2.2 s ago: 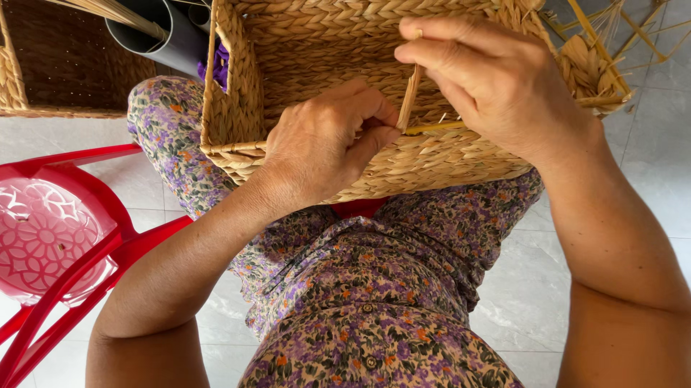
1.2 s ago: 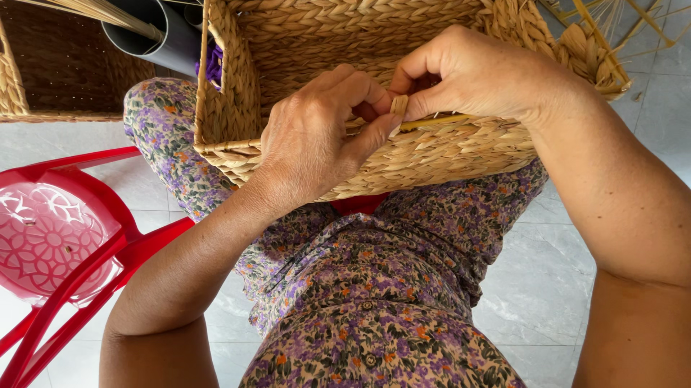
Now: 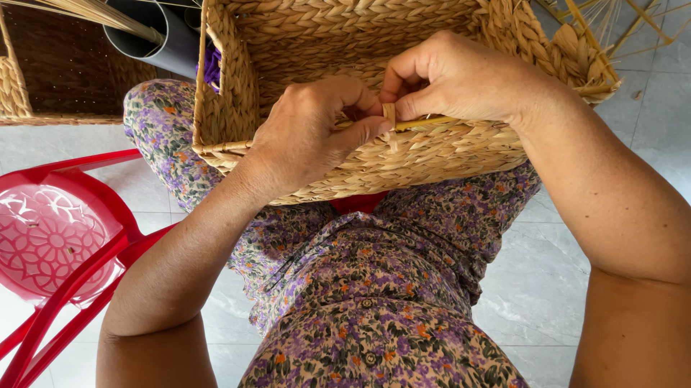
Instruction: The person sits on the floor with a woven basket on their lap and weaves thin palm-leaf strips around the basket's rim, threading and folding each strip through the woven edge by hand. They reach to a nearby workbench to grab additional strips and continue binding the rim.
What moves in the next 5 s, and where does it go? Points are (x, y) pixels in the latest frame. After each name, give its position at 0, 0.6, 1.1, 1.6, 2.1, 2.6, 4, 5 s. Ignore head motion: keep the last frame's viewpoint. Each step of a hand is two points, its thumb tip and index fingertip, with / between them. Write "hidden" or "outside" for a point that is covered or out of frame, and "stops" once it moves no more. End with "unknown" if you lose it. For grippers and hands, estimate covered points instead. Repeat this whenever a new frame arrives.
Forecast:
short palm-leaf strip: (390, 115) (385, 136) (423, 124) (411, 105) (413, 102) (408, 109) (401, 122) (413, 121)
left hand: (386, 128)/(373, 112) (391, 113)/(382, 114) (395, 146)/(388, 124) (402, 119)/(388, 113) (406, 113)/(389, 113) (405, 112)/(389, 111) (400, 130)/(391, 106) (403, 112)/(396, 108)
right hand: (393, 118)/(389, 112) (381, 147)/(393, 139) (450, 108)/(468, 112) (430, 92)/(414, 86) (422, 97)/(414, 78) (422, 98)/(416, 85) (411, 117)/(404, 107) (415, 129)/(429, 125)

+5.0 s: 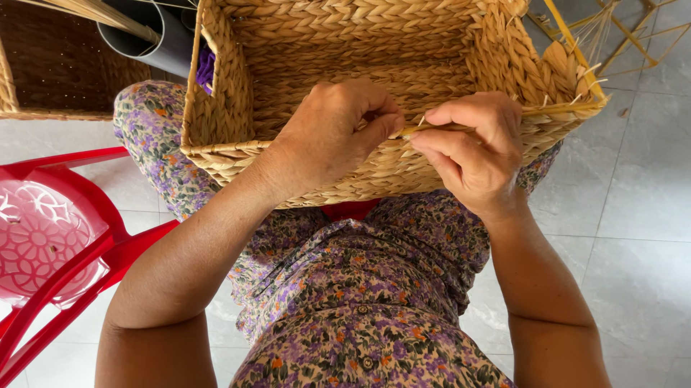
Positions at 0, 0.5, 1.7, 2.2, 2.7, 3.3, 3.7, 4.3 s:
woven rectangular basket with yellow rim: (365, 67) (364, 68) (352, 65) (353, 65) (357, 69) (354, 76) (351, 82) (349, 74)
short palm-leaf strip: (406, 134) (406, 138) (413, 121) (390, 147) (380, 150) (382, 176) (378, 199) (384, 177)
left hand: (397, 125)/(390, 120) (392, 141)/(396, 126) (331, 141)/(328, 119) (339, 151)/(337, 139) (373, 160)/(363, 143) (362, 179)/(375, 165) (364, 194)/(370, 186) (366, 182)/(373, 166)
right hand: (408, 141)/(421, 138) (404, 145)/(421, 129) (418, 109)/(424, 107) (395, 137)/(401, 133) (384, 139)/(390, 134) outside outside outside

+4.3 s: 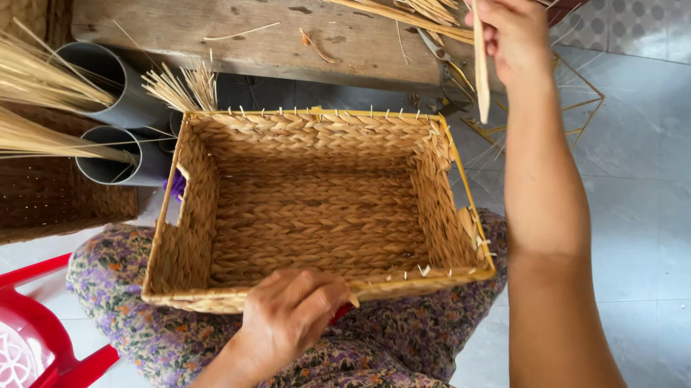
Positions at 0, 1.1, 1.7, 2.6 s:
short palm-leaf strip: (353, 300) (356, 271) (356, 271) (360, 280)
long palm-leaf strip: (479, 48) (396, 319) (441, 288) (434, 290)
left hand: (338, 303)/(342, 291) (410, 338)/(411, 328) (333, 296)/(330, 283) (350, 266)/(341, 258)
right hand: outside (439, 333)/(429, 311) (426, 270)/(427, 264) (407, 261)/(415, 256)

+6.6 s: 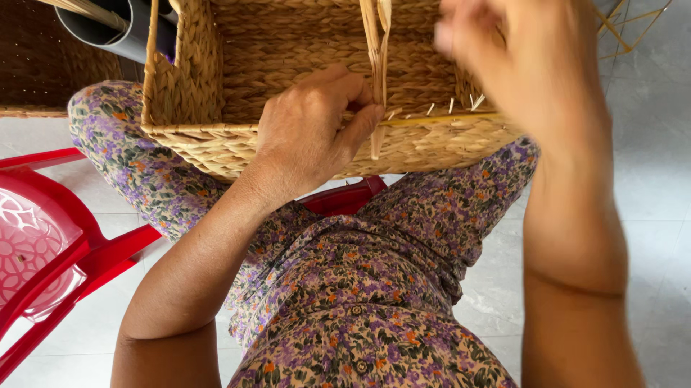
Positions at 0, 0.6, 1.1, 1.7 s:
long palm-leaf strip: (375, 32) (381, 18) (468, 234) (528, 224)
left hand: (377, 112)/(362, 112) (383, 109)/(366, 109) (383, 112)/(366, 112) (379, 130)/(379, 114)

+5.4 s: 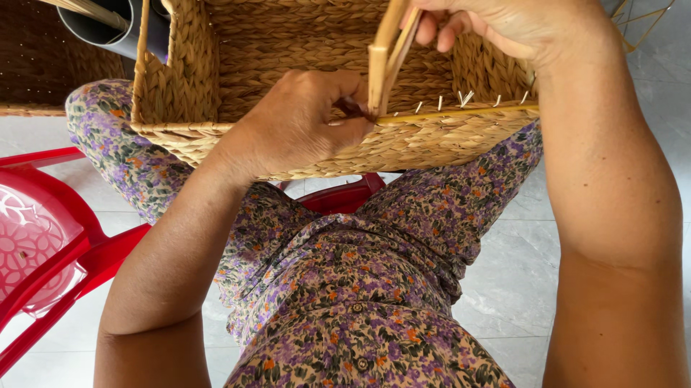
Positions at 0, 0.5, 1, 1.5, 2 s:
long palm-leaf strip: (387, 38) (371, 15) (411, 57) (394, 151) (444, 252)
left hand: (374, 129)/(372, 107) (372, 138)/(364, 116) (370, 111)/(368, 112) (377, 108)/(370, 108) (377, 107)/(362, 110)
right hand: outside/(414, 13) outside/(410, 9) (441, 36)/(459, 18) (431, 225)/(452, 219) (404, 168)/(414, 165)

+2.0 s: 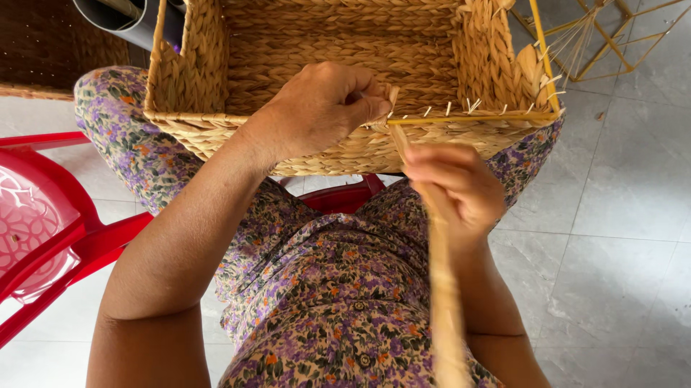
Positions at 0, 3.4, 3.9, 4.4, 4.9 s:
long palm-leaf strip: (441, 253) (409, 37) (407, 38) (401, 37) (396, 40)
left hand: (383, 109)/(367, 111) (380, 132)/(373, 100) (380, 132)/(371, 102) (377, 138)/(376, 99) (387, 115)/(382, 109)

